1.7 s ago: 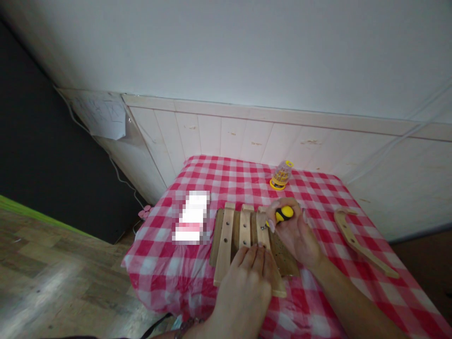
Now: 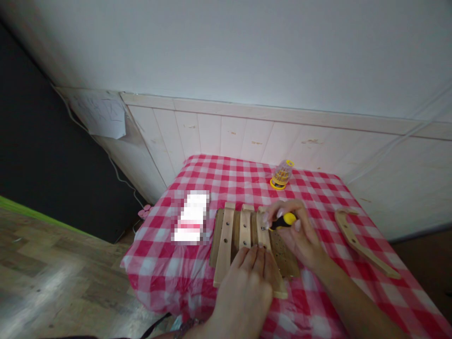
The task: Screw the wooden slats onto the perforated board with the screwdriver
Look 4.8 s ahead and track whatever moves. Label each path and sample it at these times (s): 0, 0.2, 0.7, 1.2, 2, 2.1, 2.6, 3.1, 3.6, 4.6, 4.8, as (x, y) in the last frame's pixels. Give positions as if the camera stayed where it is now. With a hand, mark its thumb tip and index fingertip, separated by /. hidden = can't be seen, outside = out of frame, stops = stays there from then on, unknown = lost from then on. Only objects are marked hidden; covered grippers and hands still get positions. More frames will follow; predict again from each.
yellow and black screwdriver: (282, 222) (284, 221) (280, 225) (281, 226) (280, 222) (281, 221) (280, 217) (285, 212) (288, 214) (286, 215) (283, 215)
right hand: (293, 218)/(281, 220) (289, 221)/(289, 216) (286, 226)/(282, 222) (291, 220)/(269, 227) (291, 221)/(279, 219) (289, 222)/(283, 214) (292, 213)/(279, 210) (303, 200)/(276, 199) (286, 211)/(286, 205) (301, 205)/(273, 199) (294, 208)/(270, 208)

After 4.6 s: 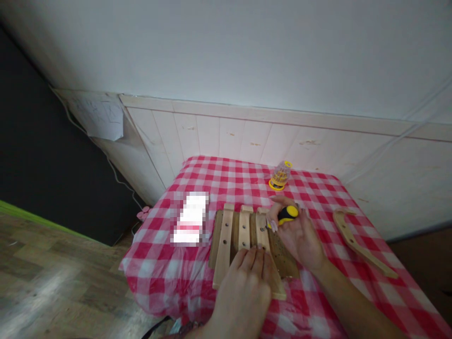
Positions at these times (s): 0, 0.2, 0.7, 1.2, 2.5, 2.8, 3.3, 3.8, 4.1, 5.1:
right hand: (299, 205)/(271, 200) (292, 208)/(269, 209) (289, 209)/(285, 205) (289, 217)/(278, 213) (286, 217)/(283, 214) (290, 212)/(286, 210) (294, 214)/(274, 213) (284, 216)/(278, 222) (290, 216)/(277, 210) (284, 218)/(275, 212)

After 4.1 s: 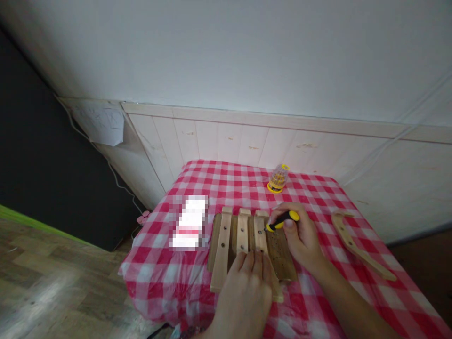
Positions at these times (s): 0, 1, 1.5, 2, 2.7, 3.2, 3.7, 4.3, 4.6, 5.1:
yellow and black screwdriver: (282, 221) (276, 225) (277, 219) (277, 219) (278, 219) (276, 220) (273, 218) (275, 221) (275, 218) (280, 222)
right hand: (286, 219)/(274, 213) (280, 220)/(271, 214) (281, 219)/(270, 202) (289, 218)/(272, 197) (282, 214)/(275, 205) (280, 215)/(275, 206) (278, 216)/(271, 205) (278, 218)/(274, 210) (286, 216)/(274, 196) (279, 217)/(278, 216)

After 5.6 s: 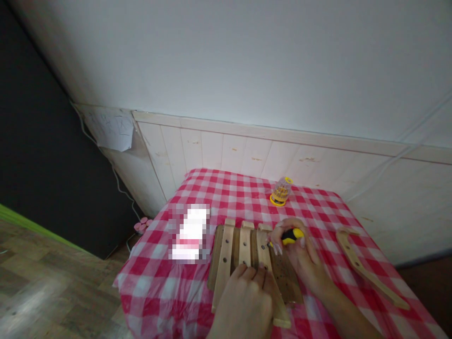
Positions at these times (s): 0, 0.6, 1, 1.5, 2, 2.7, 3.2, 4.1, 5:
right hand: (299, 233)/(275, 232) (294, 233)/(276, 227) (290, 236)/(285, 231) (298, 229)/(270, 222) (291, 234)/(281, 230) (298, 229)/(277, 222) (288, 237)/(281, 231) (292, 232)/(272, 233) (302, 228)/(281, 234)

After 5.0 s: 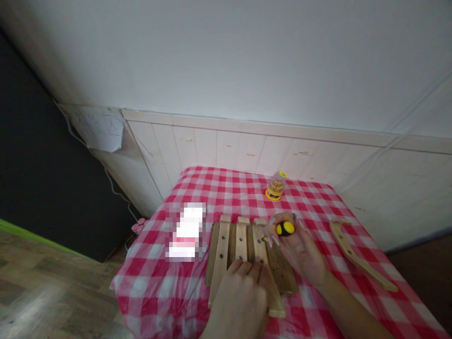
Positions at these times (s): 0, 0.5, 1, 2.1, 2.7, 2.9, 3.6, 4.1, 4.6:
right hand: (295, 220)/(275, 228) (288, 231)/(272, 231) (295, 227)/(273, 228) (283, 231)/(271, 219) (281, 238)/(267, 222) (278, 233)/(270, 219) (280, 238)/(266, 222) (276, 229)/(270, 215) (275, 227)/(278, 223)

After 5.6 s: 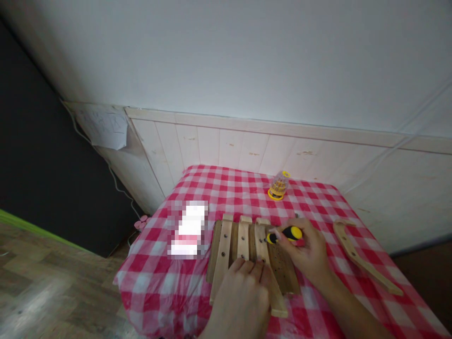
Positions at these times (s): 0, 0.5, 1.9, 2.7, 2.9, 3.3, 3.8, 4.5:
yellow and black screwdriver: (284, 234) (286, 236) (286, 225) (282, 232) (279, 232) (279, 228) (280, 224) (315, 217)
right hand: (275, 227)/(280, 230) (277, 220)/(280, 230) (295, 211)/(289, 213) (273, 225)/(275, 225) (269, 226)/(271, 226) (282, 223)/(270, 223) (292, 217)/(277, 216) (329, 196)/(312, 200)

